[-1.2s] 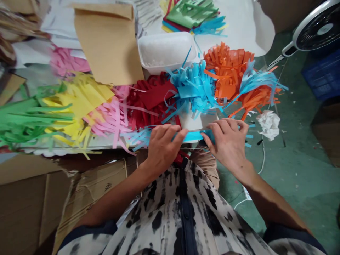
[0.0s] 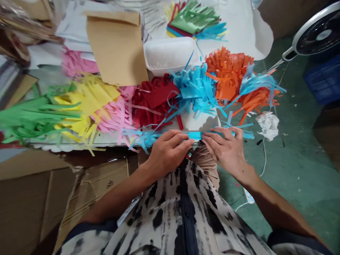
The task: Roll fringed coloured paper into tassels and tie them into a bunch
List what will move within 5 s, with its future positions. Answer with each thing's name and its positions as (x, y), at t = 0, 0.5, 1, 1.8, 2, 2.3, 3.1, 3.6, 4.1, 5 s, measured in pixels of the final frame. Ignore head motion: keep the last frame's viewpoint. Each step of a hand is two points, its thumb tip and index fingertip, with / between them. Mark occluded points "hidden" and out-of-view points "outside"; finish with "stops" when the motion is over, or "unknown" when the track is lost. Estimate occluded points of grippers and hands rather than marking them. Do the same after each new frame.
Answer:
blue fringed paper tassel: (195, 135) (195, 135) (192, 134) (190, 134) (198, 134) (196, 134) (192, 132) (191, 142) (194, 145) (184, 146)
left hand: (188, 144)/(194, 141) (191, 140)/(190, 138) (180, 133)/(175, 135) (165, 137)/(173, 136) (194, 139)/(193, 139) (192, 133)/(191, 135) (177, 129)/(178, 129) (184, 149)/(189, 143) (196, 147)/(196, 143) (186, 122)/(182, 123)
right hand: (206, 140)/(201, 138) (203, 136)/(202, 136) (205, 133)/(207, 134) (215, 141)/(207, 137) (214, 140)/(208, 137) (201, 137)/(200, 135) (208, 133)/(208, 131) (196, 148)/(193, 139) (208, 144)/(197, 140) (188, 136)/(181, 127)

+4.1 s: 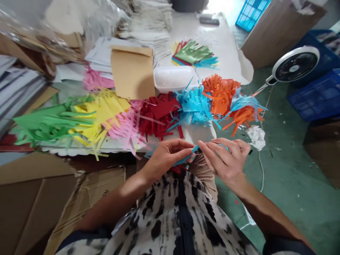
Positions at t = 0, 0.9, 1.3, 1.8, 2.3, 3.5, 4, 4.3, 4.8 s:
blue fringed paper tassel: (193, 150) (186, 149) (187, 150) (178, 148) (161, 146) (166, 175) (166, 206) (167, 224) (168, 216)
left hand: (195, 151)/(195, 149) (187, 129)/(184, 130) (189, 137)/(186, 138) (182, 133)/(181, 132) (157, 128)/(158, 133) (166, 158)/(165, 156) (179, 198)/(179, 195) (183, 216)/(182, 211) (178, 213)/(182, 206)
right hand: (205, 150)/(196, 145) (189, 141)/(183, 134) (194, 136)/(191, 130) (180, 128)/(180, 130) (175, 82)/(178, 83) (171, 151)/(171, 150) (188, 189)/(191, 195) (190, 210)/(193, 212) (188, 197)/(187, 196)

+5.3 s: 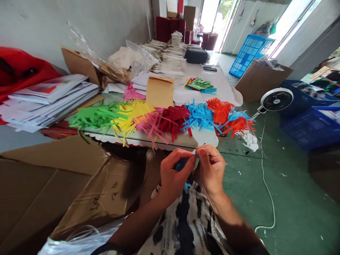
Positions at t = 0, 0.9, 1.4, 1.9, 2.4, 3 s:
left hand: (196, 157)/(195, 160) (195, 159)/(195, 159) (196, 158)/(197, 158) (198, 156)/(197, 154) (197, 155)/(197, 156) (199, 156)/(197, 152)

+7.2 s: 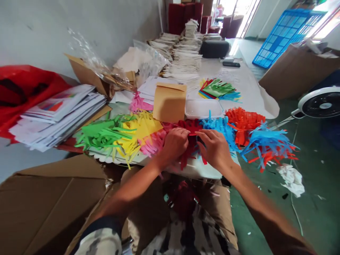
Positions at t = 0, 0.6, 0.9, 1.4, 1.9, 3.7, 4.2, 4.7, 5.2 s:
red fringed paper sheet: (192, 135) (184, 134) (185, 131) (185, 126) (189, 127) (247, 59) (302, 92) outside outside
stack of red fringed paper: (183, 142) (183, 142) (183, 142) (183, 142) (183, 142) (184, 131) (192, 134) (195, 135) (172, 119)
left hand: (186, 138)/(191, 134) (176, 128)/(176, 125) (175, 126)/(177, 124) (175, 125)/(175, 126) (175, 125)/(173, 125) (166, 123)/(162, 114) (186, 141)/(198, 133) (192, 142)/(201, 137) (179, 121)/(183, 120)
right hand: (199, 143)/(195, 137) (191, 123)/(188, 123) (192, 119)/(190, 122) (195, 111)/(194, 113) (197, 111)/(198, 112) (309, 11)/(287, 36) unknown

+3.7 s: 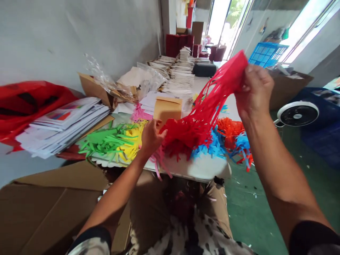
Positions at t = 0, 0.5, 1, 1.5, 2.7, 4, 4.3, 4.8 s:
red fringed paper sheet: (223, 84) (256, 106) (314, 146) (301, 163) (225, 201) (209, 172) (210, 174) (208, 169)
stack of red fringed paper: (181, 137) (188, 140) (191, 141) (172, 127) (176, 135) stops
left hand: (166, 131)/(162, 123) (182, 146)/(193, 139) (188, 147)/(196, 143) (177, 128)/(180, 127) (221, 202)/(215, 200) (212, 186)/(217, 175) (200, 180)/(207, 174) (201, 169)/(198, 172)

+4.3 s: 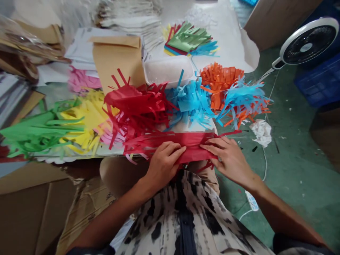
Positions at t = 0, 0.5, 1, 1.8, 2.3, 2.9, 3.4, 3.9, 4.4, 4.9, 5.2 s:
red fringed paper sheet: (191, 147) (189, 141) (188, 141) (193, 139) (182, 142) (186, 140) (191, 139) (192, 138) (186, 139) (184, 139) (190, 138)
left hand: (180, 156)/(188, 147) (179, 143)/(178, 147) (177, 142)/(172, 146) (181, 149)/(193, 143) (152, 147)/(161, 148) (180, 161)/(182, 150) (191, 153)/(193, 143) (192, 148)/(192, 141) (176, 141)/(174, 143) (173, 138)/(168, 143) (180, 141)/(186, 137)
right hand: (210, 154)/(200, 146) (205, 142)/(207, 149) (203, 140)/(208, 144) (216, 140)/(211, 132) (205, 154)/(197, 149) (205, 153)/(198, 150) (200, 148)/(195, 145) (199, 146)/(195, 145) (200, 138)/(202, 140) (198, 137)/(202, 140) (199, 142)/(190, 138)

